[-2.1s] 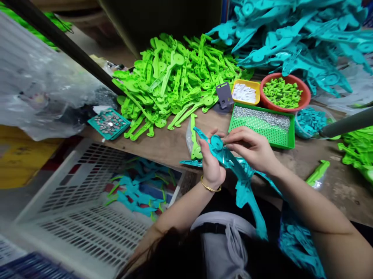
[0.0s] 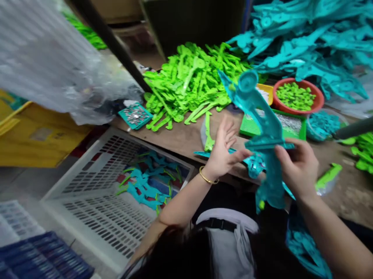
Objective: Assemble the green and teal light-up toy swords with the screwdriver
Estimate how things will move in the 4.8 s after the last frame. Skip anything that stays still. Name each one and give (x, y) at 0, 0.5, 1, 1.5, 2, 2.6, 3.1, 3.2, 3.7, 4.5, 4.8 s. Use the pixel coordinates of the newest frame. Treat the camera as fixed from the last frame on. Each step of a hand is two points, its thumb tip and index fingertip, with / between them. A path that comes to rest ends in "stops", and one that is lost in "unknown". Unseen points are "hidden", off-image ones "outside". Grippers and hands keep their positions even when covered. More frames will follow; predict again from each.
teal plastic cover shell: (268, 142) (245, 112) (280, 145) (300, 148) (274, 157) (266, 161) (262, 163) (262, 163) (267, 165) (284, 169) (289, 172)
teal toy base with green light-up blades: (254, 164) (254, 164) (254, 164) (257, 165) (258, 167) (260, 171) (261, 169) (260, 170) (255, 169) (255, 168) (258, 168)
left hand: (251, 157)/(234, 116) (257, 132)/(253, 111) (207, 146)/(204, 138) (219, 157)/(210, 144) (222, 159)/(211, 144) (213, 164)/(202, 143) (209, 161)/(199, 143) (208, 162)/(199, 143) (272, 156)/(274, 151) (291, 161)/(275, 164) (295, 168)/(280, 167)
right hand: (272, 147)/(276, 142) (262, 131)/(246, 113) (294, 167)/(297, 149) (316, 176)/(326, 163) (300, 176)/(304, 162) (292, 176)/(295, 165) (284, 177)/(288, 164) (282, 177)/(286, 165) (279, 177)/(281, 165) (330, 202)/(314, 204) (328, 202)/(316, 205)

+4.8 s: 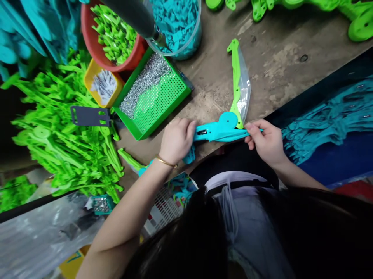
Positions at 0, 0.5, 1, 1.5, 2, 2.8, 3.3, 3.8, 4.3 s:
teal plastic cover shell: (195, 136) (176, 142) (173, 143) (174, 135) (179, 130) (198, 122) (206, 117) (207, 116) (192, 121)
teal toy base with green light-up blades: (192, 143) (176, 145) (173, 147) (176, 138) (183, 134) (197, 133) (201, 131) (202, 130) (185, 131)
left hand: (199, 121)/(196, 129) (219, 119)/(207, 126) (224, 121)/(207, 125) (223, 101)/(215, 112) (221, 95)/(213, 107) (198, 104)/(195, 117) (210, 95)/(204, 113) (209, 93)/(204, 111) (177, 139)/(172, 152)
right hand: (246, 124)/(246, 131) (253, 106)/(245, 121) (240, 122)/(243, 123) (267, 101)/(263, 112) (227, 111)/(229, 112) (227, 100)/(230, 107) (211, 123)/(216, 124) (190, 139)/(200, 146) unknown

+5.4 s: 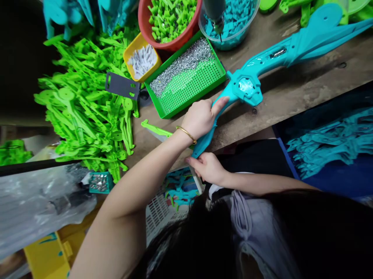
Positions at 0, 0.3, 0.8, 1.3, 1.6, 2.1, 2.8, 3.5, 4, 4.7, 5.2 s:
teal plastic cover shell: (244, 85) (246, 88) (243, 92) (211, 110) (202, 117) (196, 117) (203, 118) (210, 111) (219, 106) (231, 107) (225, 124)
teal toy base with green light-up blades: (245, 91) (247, 93) (246, 97) (215, 114) (206, 121) (199, 121) (206, 121) (214, 114) (223, 110) (234, 113) (227, 130)
left hand: (227, 98)/(214, 117) (230, 100)/(217, 117) (210, 119)/(205, 125) (202, 157)/(204, 140) (198, 157)/(204, 146) (203, 156)/(206, 142) (205, 155)/(213, 145) (211, 154)/(214, 142) (212, 136)/(209, 129) (219, 123)/(209, 132) (210, 140)/(198, 140)
right hand: (182, 159)/(197, 174) (181, 160)/(191, 167) (189, 164)/(197, 172) (198, 179)/(205, 183) (201, 181)/(205, 186) (197, 181)/(204, 190) (203, 182)/(210, 190) (199, 177)/(210, 181) (196, 173)/(206, 178) (198, 161)/(212, 169) (225, 100)/(241, 104)

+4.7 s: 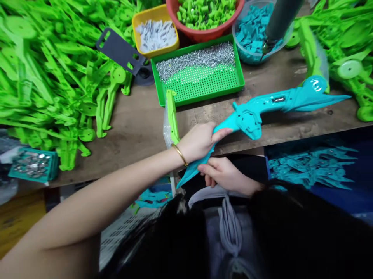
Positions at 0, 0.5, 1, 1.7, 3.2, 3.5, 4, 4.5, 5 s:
teal plastic cover shell: (246, 119) (230, 133) (225, 131) (218, 125) (220, 124) (220, 125) (220, 125) (220, 127) (224, 125)
teal toy base with green light-up blades: (247, 126) (232, 139) (228, 135) (220, 128) (221, 127) (221, 128) (220, 128) (220, 128) (224, 127)
left hand: (229, 130)/(213, 137) (212, 145)/(197, 141) (203, 133)/(196, 140) (195, 124)/(195, 130) (198, 124)/(193, 132) (199, 124)/(192, 132) (198, 124)/(192, 132) (198, 126)/(188, 135) (202, 125)/(193, 133)
right hand: (200, 166)/(210, 176) (240, 111)/(248, 118) (260, 101)/(264, 113) (254, 30)/(255, 35) (246, 113)/(240, 117) (245, 115)/(240, 117) (240, 114)/(244, 117) (240, 117)/(239, 115) (236, 117)/(222, 111)

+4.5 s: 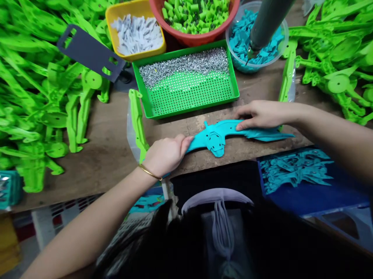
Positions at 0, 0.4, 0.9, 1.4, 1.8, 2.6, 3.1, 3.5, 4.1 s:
teal plastic cover shell: (214, 138) (218, 137) (232, 137) (224, 138) (224, 138) (222, 140) (218, 142) (216, 143) (211, 129)
teal toy base with green light-up blades: (214, 143) (219, 143) (231, 145) (216, 147) (215, 146) (205, 146) (200, 149) (198, 149) (193, 135)
grey electric screwdriver: (269, 20) (269, 20) (269, 20) outside outside outside (101, 6) outside outside
left hand: (191, 139)/(180, 146) (196, 138)/(185, 145) (210, 137)/(202, 138) (155, 124)/(136, 115) (146, 128)/(136, 106) (137, 112)/(139, 105) (138, 111)/(138, 105) (134, 108)/(132, 103) (122, 117)/(120, 110)
right hand: (235, 131)/(234, 127) (231, 133)/(216, 124) (278, 49)/(297, 17) unknown

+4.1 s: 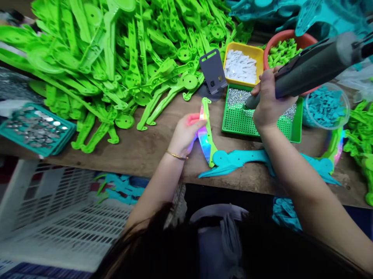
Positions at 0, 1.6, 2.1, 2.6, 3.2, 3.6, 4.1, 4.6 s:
teal plastic cover shell: (262, 157) (276, 156) (275, 156) (277, 153) (264, 154) (269, 154) (271, 160) (268, 159)
teal toy base with green light-up blades: (262, 160) (276, 163) (275, 162) (277, 159) (265, 159) (269, 159) (269, 166) (267, 164)
grey electric screwdriver: (306, 70) (261, 111) (260, 112) (287, 87) (300, 64) (325, 81) (298, 146) (309, 133)
left hand: (209, 122)/(205, 115) (219, 143)/(208, 132) (219, 143)/(207, 133) (218, 143)/(208, 134) (223, 153)/(207, 131) (223, 152)/(207, 131) (221, 153)/(207, 129) (222, 152)/(211, 141)
right hand: (270, 70)/(271, 74) (211, 121)/(213, 114) (210, 120)/(214, 113) (232, 94)/(237, 91) (264, 68)/(263, 68) (300, 68)/(301, 63) (233, 159)/(242, 139) (302, 107)/(317, 90)

